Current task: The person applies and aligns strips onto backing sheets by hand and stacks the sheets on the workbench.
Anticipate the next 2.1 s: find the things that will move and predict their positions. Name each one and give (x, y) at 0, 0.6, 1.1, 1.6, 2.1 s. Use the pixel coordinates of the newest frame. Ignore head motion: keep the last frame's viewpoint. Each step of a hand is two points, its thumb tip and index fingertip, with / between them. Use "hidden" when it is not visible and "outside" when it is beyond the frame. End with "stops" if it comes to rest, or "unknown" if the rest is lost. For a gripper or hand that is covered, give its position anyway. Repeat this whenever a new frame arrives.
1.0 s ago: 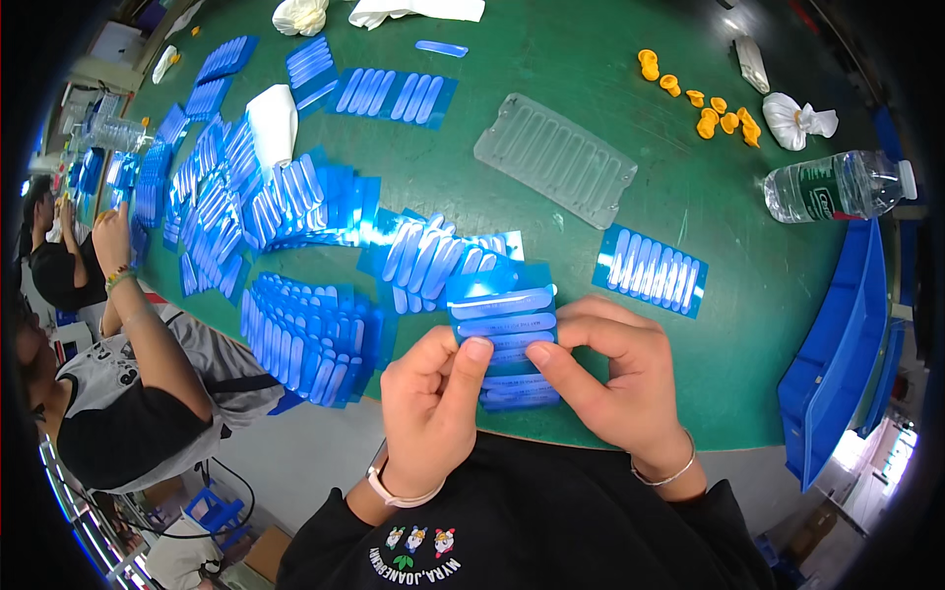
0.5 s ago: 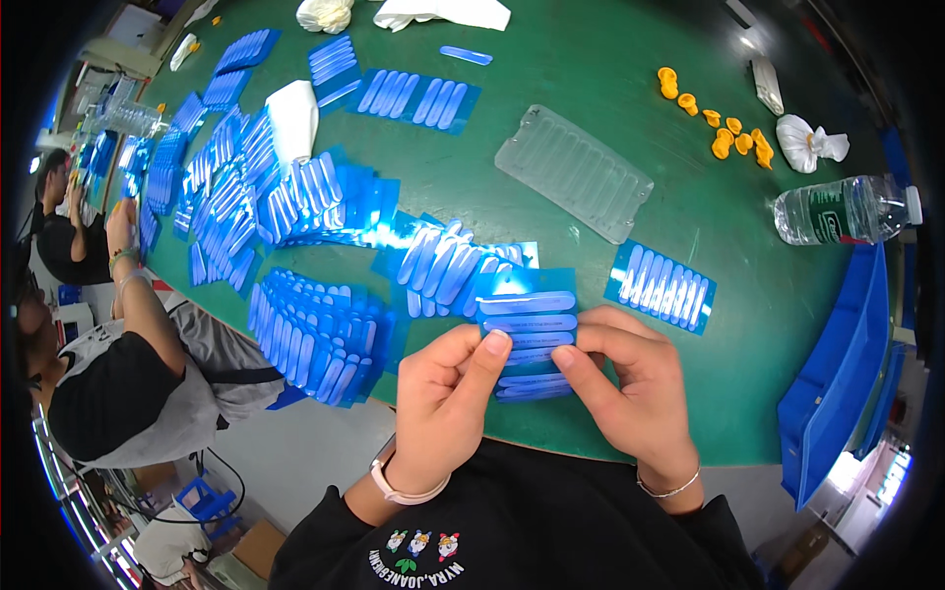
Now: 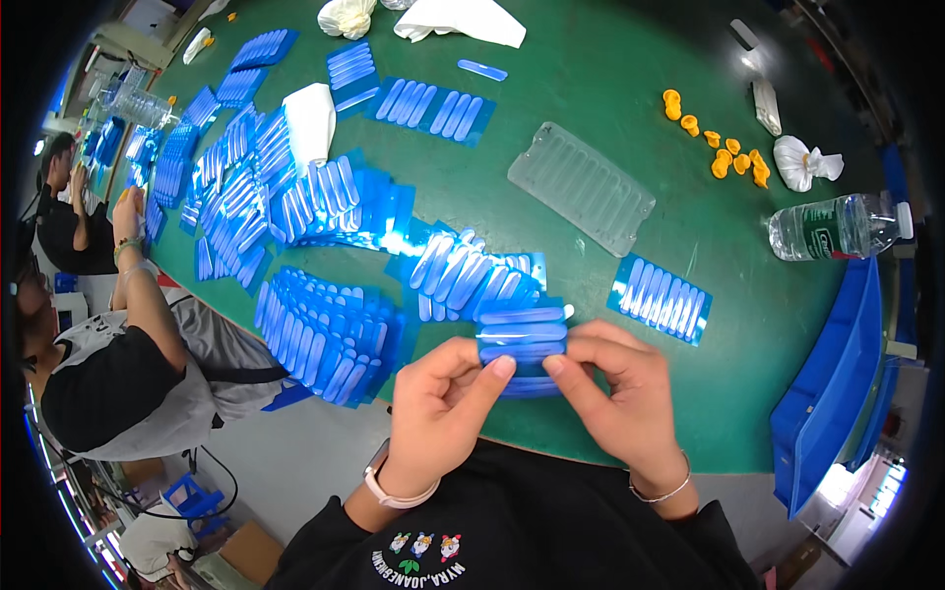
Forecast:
blue backing sheet with strips: (521, 348) (491, 361) (501, 351) stops
left hand: (503, 368)/(510, 357) (473, 378)/(482, 369) (481, 367)/(486, 371) (488, 369)/(491, 375) (489, 369)/(496, 360)
right hand: (552, 362)/(555, 355) (514, 375)/(527, 375) (523, 366)/(529, 364) (528, 365)/(527, 362) (529, 377)/(530, 369)

